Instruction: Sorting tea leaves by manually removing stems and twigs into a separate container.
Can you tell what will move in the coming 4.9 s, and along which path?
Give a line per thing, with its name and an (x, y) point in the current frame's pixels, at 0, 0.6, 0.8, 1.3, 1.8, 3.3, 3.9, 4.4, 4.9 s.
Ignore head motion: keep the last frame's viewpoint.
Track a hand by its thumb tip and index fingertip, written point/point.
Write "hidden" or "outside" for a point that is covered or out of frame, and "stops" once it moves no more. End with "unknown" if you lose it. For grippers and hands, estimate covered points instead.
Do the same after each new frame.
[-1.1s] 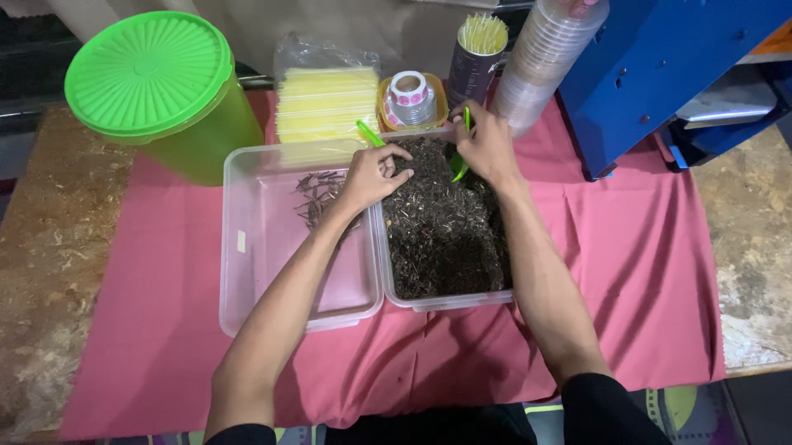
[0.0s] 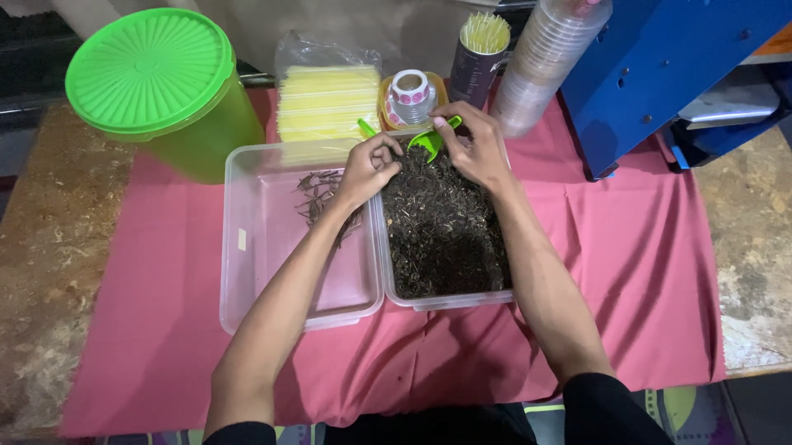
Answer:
green plastic spoon: (434, 137) (443, 136) (444, 136) (442, 139) (442, 138) (393, 165) (423, 158) (444, 142) (407, 125)
left hand: (397, 166)/(402, 151) (412, 178)/(416, 156) (413, 176)/(418, 157) (416, 177)/(418, 159) (412, 171)/(415, 157) (334, 203)/(328, 199) (389, 188)/(387, 180) (410, 175)/(413, 169) (382, 148)/(386, 139)
right hand: (434, 121)/(429, 115) (459, 105)/(453, 98) (458, 106)/(451, 97) (457, 107)/(449, 99) (450, 109)/(444, 100) (400, 141)/(391, 135) (432, 127)/(425, 118) (448, 112)/(439, 103) (420, 123)/(412, 119)

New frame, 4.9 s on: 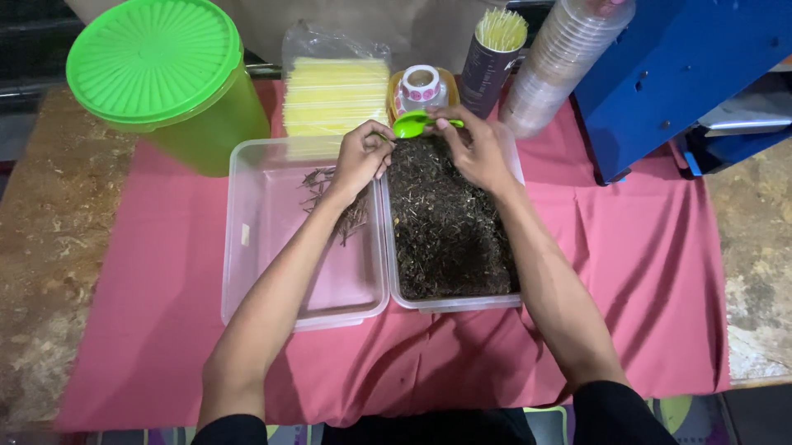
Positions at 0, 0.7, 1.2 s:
green plastic spoon: (420, 124) (452, 136) (438, 152)
left hand: (391, 146)/(395, 136) (400, 157)/(409, 151) (400, 157)/(411, 152)
right hand: (433, 122)/(425, 118) (469, 117)/(457, 102) (463, 130)/(446, 112)

